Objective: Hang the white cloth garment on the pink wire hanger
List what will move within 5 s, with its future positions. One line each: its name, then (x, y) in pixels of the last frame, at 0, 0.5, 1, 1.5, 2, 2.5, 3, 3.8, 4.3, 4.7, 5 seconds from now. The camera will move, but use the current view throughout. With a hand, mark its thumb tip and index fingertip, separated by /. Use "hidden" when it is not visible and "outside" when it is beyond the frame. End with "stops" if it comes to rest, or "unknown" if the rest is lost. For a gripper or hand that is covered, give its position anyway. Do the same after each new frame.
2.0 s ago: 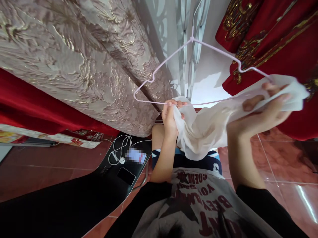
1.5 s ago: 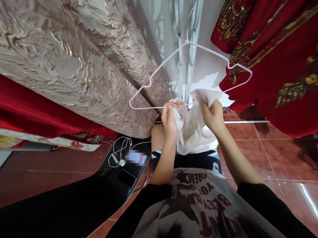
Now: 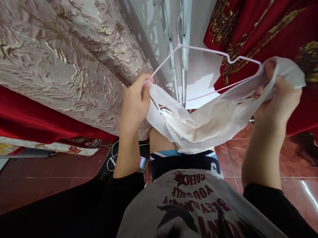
white cloth garment: (199, 127) (191, 123) (188, 127) (186, 128) (182, 126) (184, 128) (186, 131) (189, 137) (187, 137) stops
left hand: (155, 84)/(155, 86) (156, 85)/(151, 82) (153, 85)/(148, 83) (159, 89)/(151, 79) (201, 147)/(205, 146) (208, 147)/(205, 136) unknown
right hand: (271, 77)/(271, 68) (220, 81)/(234, 83) (214, 96)/(211, 92) (182, 104)/(177, 102) (182, 107)/(175, 105) (184, 108)/(176, 104) (182, 108)/(174, 104) (183, 107)/(177, 106) (183, 107)/(176, 105) (182, 106)/(177, 106) (182, 108)/(178, 108)

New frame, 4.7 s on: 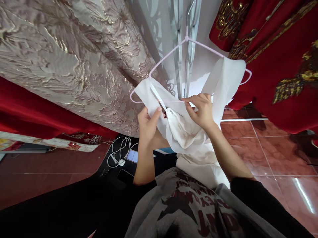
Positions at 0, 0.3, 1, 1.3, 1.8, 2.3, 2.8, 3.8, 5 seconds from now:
white cloth garment: (192, 134) (192, 136) (193, 138) (196, 139) (200, 134) (201, 134) (202, 138) (196, 140) (187, 136)
pink wire hanger: (189, 70) (187, 71) (184, 71) (182, 72) (185, 73) (184, 72) (184, 73) (186, 72) (190, 72)
left hand: (161, 108)/(159, 104) (155, 105)/(151, 113) (125, 113)/(129, 111) (152, 101)/(157, 102) (159, 101)/(162, 106) (159, 101)/(162, 107) (157, 101)/(160, 107) (165, 102)/(166, 106) (127, 91)/(134, 95)
right hand: (187, 103)/(182, 102) (187, 104)/(182, 104) (184, 105)/(179, 105) (184, 107)/(177, 105) (217, 99)/(221, 90) (214, 99)/(216, 97) (217, 95)/(217, 102) (191, 95)/(193, 108) (193, 102)/(192, 107)

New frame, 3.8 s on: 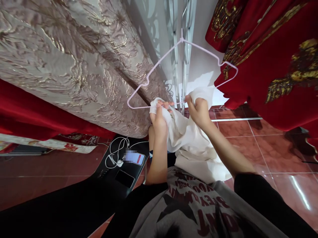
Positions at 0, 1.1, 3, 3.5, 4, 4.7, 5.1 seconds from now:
white cloth garment: (193, 139) (185, 135) (199, 128) (195, 129) (195, 129) (194, 129) (192, 131)
pink wire hanger: (182, 73) (187, 73) (187, 69) (187, 70) (187, 69) stops
left hand: (162, 101)/(163, 106) (125, 91)/(131, 95) (147, 84)/(144, 92) (148, 85)/(149, 89) (149, 85)/(147, 91) (153, 85)/(150, 92) (157, 91)/(153, 86)
right hand: (188, 95)/(190, 107) (190, 102)/(189, 107) (259, 59)/(253, 65) (222, 42)/(244, 67) unknown

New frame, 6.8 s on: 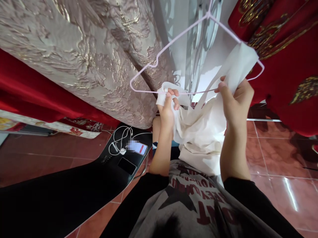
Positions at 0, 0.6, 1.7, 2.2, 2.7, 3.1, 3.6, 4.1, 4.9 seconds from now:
white cloth garment: (204, 126) (212, 124) (202, 130) (188, 125) (194, 123) (196, 123) (205, 125) stops
left hand: (170, 89)/(173, 96) (173, 90)/(173, 96) (182, 95)/(179, 99) (120, 78)/(133, 74) (166, 63)/(162, 80) (159, 63)/(148, 78) (158, 63)/(144, 77) (160, 63)/(147, 76) (162, 69)/(154, 78)

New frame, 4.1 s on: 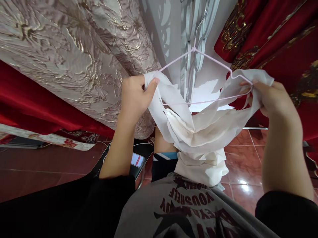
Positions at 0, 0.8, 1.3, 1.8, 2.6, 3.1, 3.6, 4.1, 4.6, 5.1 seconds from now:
white cloth garment: (199, 136) (199, 137) (198, 136) (190, 131) (199, 133) (200, 134) (203, 141) (190, 143) (182, 138) (182, 134)
pink wire hanger: (194, 77) (196, 78) (197, 77) (195, 79) (190, 82) (191, 82) (191, 82) (198, 80) (197, 80) (194, 79)
left hand: (157, 83)/(145, 94) (159, 87)/(152, 95) (159, 88)/(159, 93) (133, 94)/(129, 95) (171, 107)/(173, 112) (169, 107)/(171, 112) (171, 107)/(173, 112) (150, 111)/(159, 113) (154, 79)/(159, 82) (141, 89)/(144, 91)
right hand: (252, 80)/(242, 84) (236, 76)/(230, 72) (241, 68)/(241, 69) (196, 108)/(193, 107) (227, 96)/(221, 100) (237, 84)/(236, 97) (267, 87)/(251, 89) (202, 108)/(200, 109) (201, 108)/(199, 110) (197, 109)/(195, 111)

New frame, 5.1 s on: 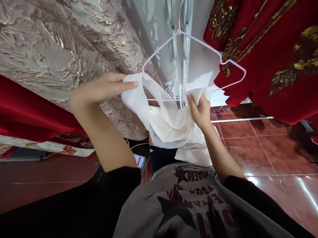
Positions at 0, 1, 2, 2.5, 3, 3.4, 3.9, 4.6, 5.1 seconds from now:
white cloth garment: (176, 126) (188, 124) (191, 122) (193, 121) (193, 122) (189, 124) (193, 122) (189, 128) (187, 126)
left hand: (129, 84)/(134, 86) (142, 75)/(149, 74) (155, 79)/(147, 71) (154, 78)/(149, 73) (154, 81)/(149, 72) (157, 78)/(148, 76) (156, 76)/(152, 72) (163, 97)/(156, 91) (117, 98)/(116, 92)
right hand: (189, 97)/(188, 101) (234, 80)/(231, 78) (226, 47)/(220, 50) (234, 59)/(231, 61) (228, 61)/(227, 60) (213, 58)/(225, 61) (176, 95)/(174, 94) (171, 99)/(179, 101) (174, 98)/(181, 101)

